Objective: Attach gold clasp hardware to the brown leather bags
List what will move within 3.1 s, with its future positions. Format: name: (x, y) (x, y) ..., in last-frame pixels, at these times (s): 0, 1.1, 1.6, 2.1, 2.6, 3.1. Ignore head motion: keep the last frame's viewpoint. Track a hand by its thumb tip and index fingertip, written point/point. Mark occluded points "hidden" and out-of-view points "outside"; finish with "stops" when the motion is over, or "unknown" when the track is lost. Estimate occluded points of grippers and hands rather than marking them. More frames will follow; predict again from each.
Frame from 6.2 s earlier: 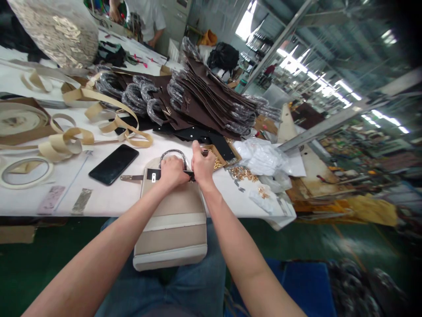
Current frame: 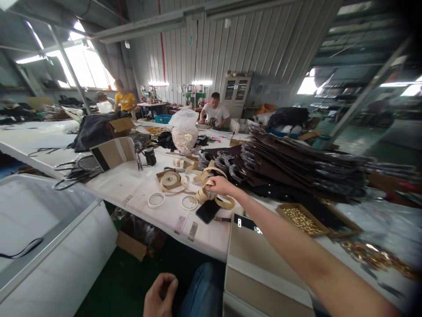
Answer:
tangled bunch of beige tape: (203, 193) (191, 196) (192, 196) (191, 197) (191, 194) (191, 193)
long looped beige tape: (216, 176) (210, 171) (238, 157) (228, 168) (240, 175) (240, 175)
left hand: (177, 274)/(175, 280) (195, 207)/(182, 192) (192, 206)/(186, 197) stops
right hand: (208, 189)/(208, 188) (212, 172)/(211, 162) (254, 152)/(239, 156) (224, 168)/(231, 163) (193, 169)/(200, 167) (189, 167)/(188, 164)

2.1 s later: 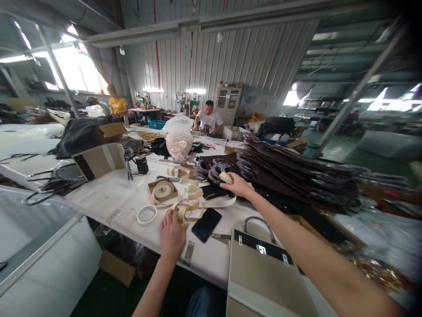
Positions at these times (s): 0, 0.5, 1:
long looped beige tape: (226, 179) (240, 188) (240, 188)
right hand: (222, 178)/(229, 172) (188, 178)/(195, 176) (183, 176)/(182, 173)

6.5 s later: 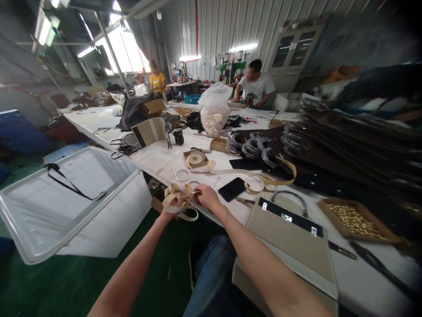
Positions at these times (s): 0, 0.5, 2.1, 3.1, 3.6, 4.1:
tangled bunch of beige tape: (179, 199) (155, 223) (139, 239) (165, 232) (189, 250) (227, 278)
beige tape strip: hidden hidden hidden (168, 231) (158, 268) outside
right hand: (199, 194)/(195, 194) (205, 188)/(201, 186) (165, 258)/(178, 220) (151, 260)/(159, 249) outside/(239, 304) (250, 296)/(245, 292)

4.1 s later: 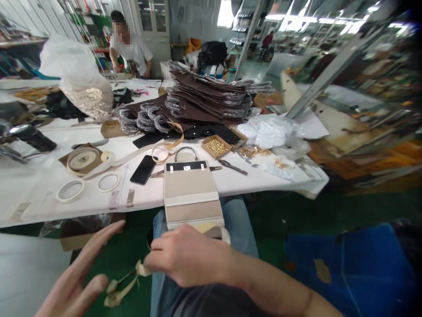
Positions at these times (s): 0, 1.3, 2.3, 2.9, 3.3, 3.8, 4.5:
tangled bunch of beige tape: (125, 284) hidden (136, 264) stops
beige tape strip: (214, 232) (193, 206) (192, 211) (185, 220) (183, 224) stops
right hand: (159, 267)/(154, 268) (193, 203)/(190, 196) (197, 208)/(197, 209) (186, 212)/(180, 214) (182, 216)/(177, 219) (181, 218)/(178, 216) (186, 223)/(180, 224)

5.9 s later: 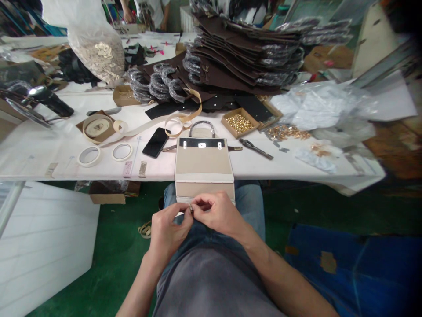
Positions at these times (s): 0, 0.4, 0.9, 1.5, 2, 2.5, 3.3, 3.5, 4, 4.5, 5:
beige tape strip: (190, 208) (188, 207) (180, 195) (183, 201) (188, 194) (189, 191) (198, 150) (200, 141) (200, 144) (199, 144) (196, 143)
left hand: (190, 212)/(194, 212) (190, 210)/(194, 211) (175, 199)/(177, 205) (184, 200)/(184, 203) (184, 200)/(174, 181) (189, 195)/(187, 203) (194, 148)/(184, 159) (197, 137)/(185, 143) (196, 141)/(187, 145) stops
right hand: (192, 208)/(189, 210) (193, 207)/(191, 209) (201, 207)/(196, 196) (183, 212)/(188, 194) (190, 194)/(188, 196) (193, 196)/(198, 179) (207, 146)/(205, 147) (207, 139)/(209, 129) (207, 142)/(207, 135) (206, 143)/(208, 137) (200, 143)/(200, 144)

